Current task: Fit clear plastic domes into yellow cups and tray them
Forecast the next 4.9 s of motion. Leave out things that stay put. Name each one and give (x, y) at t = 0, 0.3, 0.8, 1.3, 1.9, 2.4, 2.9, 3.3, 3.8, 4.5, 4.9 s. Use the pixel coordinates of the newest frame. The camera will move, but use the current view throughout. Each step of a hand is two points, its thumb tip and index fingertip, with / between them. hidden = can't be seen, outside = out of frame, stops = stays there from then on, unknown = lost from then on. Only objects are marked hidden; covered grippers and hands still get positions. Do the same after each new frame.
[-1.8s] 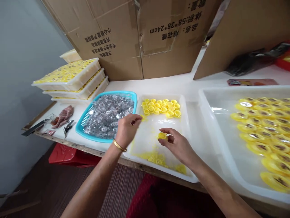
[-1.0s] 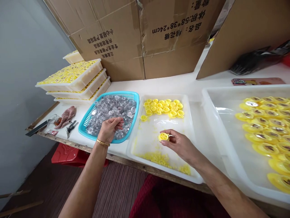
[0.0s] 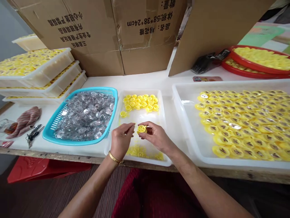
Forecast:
clear plastic dome: (134, 127) (139, 128) (135, 127) (133, 128) (140, 129) (137, 128) (134, 125) (132, 126) (140, 129) stops
left hand: (134, 127)/(136, 125) (141, 132)/(142, 124) (139, 130)/(136, 121) (133, 131)/(135, 123) (138, 132)/(134, 121) (139, 129)/(136, 131) (131, 130)/(132, 128) (130, 129)/(131, 128) (140, 127)/(140, 125) (140, 129)/(139, 127) (140, 128)/(138, 127)

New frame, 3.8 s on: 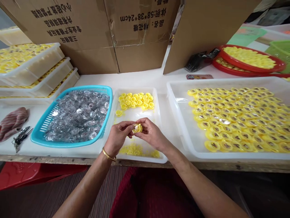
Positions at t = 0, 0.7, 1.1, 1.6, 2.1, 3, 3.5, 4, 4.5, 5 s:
yellow plastic cup: (138, 128) (139, 127) (139, 127) (141, 127) (149, 128) (212, 138) (210, 138) (206, 138) stops
yellow plastic cup: (119, 113) (119, 113) (119, 113) (119, 113) (119, 113) (119, 113) (119, 113) (119, 113) (128, 121) (139, 128)
clear plastic dome: (136, 127) (137, 126) (138, 126) (140, 126) (141, 127) (204, 137) hidden hidden hidden hidden
left hand: (136, 125)/(137, 124) (136, 127)/(136, 126) (136, 127)/(135, 126) (139, 128)/(137, 122) (143, 130)/(140, 126) (140, 135)/(138, 132) (117, 121)/(120, 119) (98, 124)/(101, 120) (99, 123)/(101, 121) (124, 124)/(126, 123)
right hand: (134, 133)/(136, 124) (134, 131)/(134, 124) (135, 130)/(133, 123) (139, 129)/(136, 118) (140, 130)/(138, 121) (205, 133)/(199, 132) (194, 127)/(191, 126) (122, 115)/(120, 111) (128, 124)/(127, 119) (138, 131)/(140, 127)

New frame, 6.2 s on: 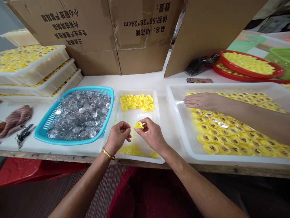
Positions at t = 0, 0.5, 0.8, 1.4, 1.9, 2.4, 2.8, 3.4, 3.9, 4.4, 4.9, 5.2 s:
yellow plastic cup: (139, 125) (137, 129) (140, 123) (139, 125) (138, 128) (136, 130) (136, 131) (136, 129) (138, 127) (138, 125) (137, 129) (136, 128)
clear plastic dome: hidden hidden hidden hidden hidden hidden (96, 119) (124, 125) (129, 127) (127, 126) (130, 125) (130, 126)
left hand: (131, 129)/(130, 130) (105, 117)/(109, 118) (103, 123)/(105, 124) (131, 144)/(133, 145) (131, 134)/(132, 137) (115, 118)/(119, 118) (98, 122)/(100, 122) (124, 125)/(125, 122) (128, 124)/(128, 125) (128, 124)/(130, 125) (134, 127)/(133, 122) (131, 125)/(131, 119)
right hand: (137, 128)/(140, 125) (134, 132)/(136, 127) (137, 126)/(139, 123) (138, 128)/(139, 122) (136, 131)/(137, 126) (134, 131)/(135, 127) (133, 133)/(135, 129) (134, 132)/(136, 128) (135, 130)/(137, 125) (136, 129)/(136, 123) (135, 132)/(133, 127) (135, 131)/(135, 125)

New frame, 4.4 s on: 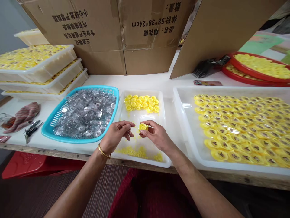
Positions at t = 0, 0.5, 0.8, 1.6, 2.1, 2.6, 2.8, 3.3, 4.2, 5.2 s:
yellow plastic cup: (143, 127) (142, 130) (141, 129) (141, 129) (142, 129) (143, 129) (144, 130) (145, 128) (164, 136) (211, 156)
clear plastic dome: (132, 127) (136, 126) (135, 127) (139, 128) (140, 128) (142, 128) (143, 129) (144, 127) (158, 135) (209, 155)
left hand: (133, 125)/(135, 125) (139, 129)/(138, 123) (136, 126)/(136, 120) (140, 129)/(139, 126) (140, 127)/(141, 128) (140, 128)/(141, 128) (143, 128)/(142, 128) (145, 128)/(143, 125) (158, 139)/(154, 130) (146, 138)/(147, 137)
right hand: (141, 130)/(141, 124) (140, 133)/(137, 127) (140, 132)/(140, 126) (139, 133)/(138, 127) (140, 130)/(138, 127) (141, 130)/(139, 128) (142, 130)/(140, 128) (144, 130)/(143, 118) (165, 135)/(160, 125) (211, 150)/(206, 151)

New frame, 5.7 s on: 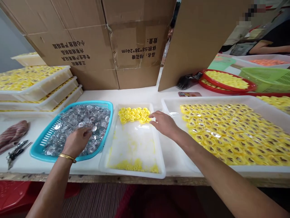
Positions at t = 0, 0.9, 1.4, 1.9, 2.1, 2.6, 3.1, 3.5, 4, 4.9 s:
yellow plastic cup: (148, 119) (143, 126) (136, 135) (138, 142) (138, 142) (140, 140) (141, 139) (141, 138) (141, 139) (136, 140)
clear plastic dome: hidden (89, 133) (99, 134) (124, 140) (126, 139) (129, 138) (134, 138) (132, 138) stops
left hand: (91, 133)/(92, 130) (87, 137)/(90, 134) (99, 133)/(99, 131) (126, 139)/(123, 137) (128, 138)/(125, 137) (129, 135)/(127, 135) (134, 136)/(131, 134) (132, 136)/(130, 134) stops
right hand: (152, 121)/(150, 118) (143, 129)/(141, 125) (136, 137)/(134, 135) (136, 144)/(135, 140) (135, 144)/(135, 139) (136, 143)/(137, 138) (136, 141)/(137, 137) (137, 140)/(137, 136) (136, 141)/(136, 135) (136, 141)/(135, 135)

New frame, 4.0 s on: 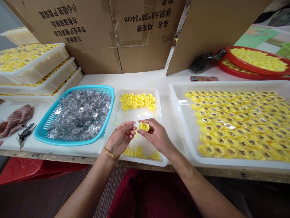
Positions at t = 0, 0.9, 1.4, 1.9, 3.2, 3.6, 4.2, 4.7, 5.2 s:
yellow plastic cup: (144, 127) (139, 128) (142, 126) (142, 125) (145, 124) (144, 125) (144, 129) (202, 122) (193, 129)
clear plastic dome: (135, 125) (133, 124) (139, 125) (141, 125) (145, 123) (144, 125) (144, 129) (202, 122) (193, 129)
left hand: (134, 124)/(134, 123) (133, 124)/(133, 121) (139, 128)/(140, 124) (142, 131)/(144, 125) (144, 127)/(140, 119) (144, 128)/(144, 127) (146, 131)/(143, 132) (142, 131)/(141, 131) (145, 139)/(143, 140)
right hand: (138, 129)/(138, 123) (139, 129)/(137, 123) (143, 125)/(139, 119) (141, 124)/(139, 119) (146, 128)/(145, 117) (145, 129)/(143, 121) (146, 127)/(142, 123) (197, 117)/(194, 117) (194, 127)/(190, 124)

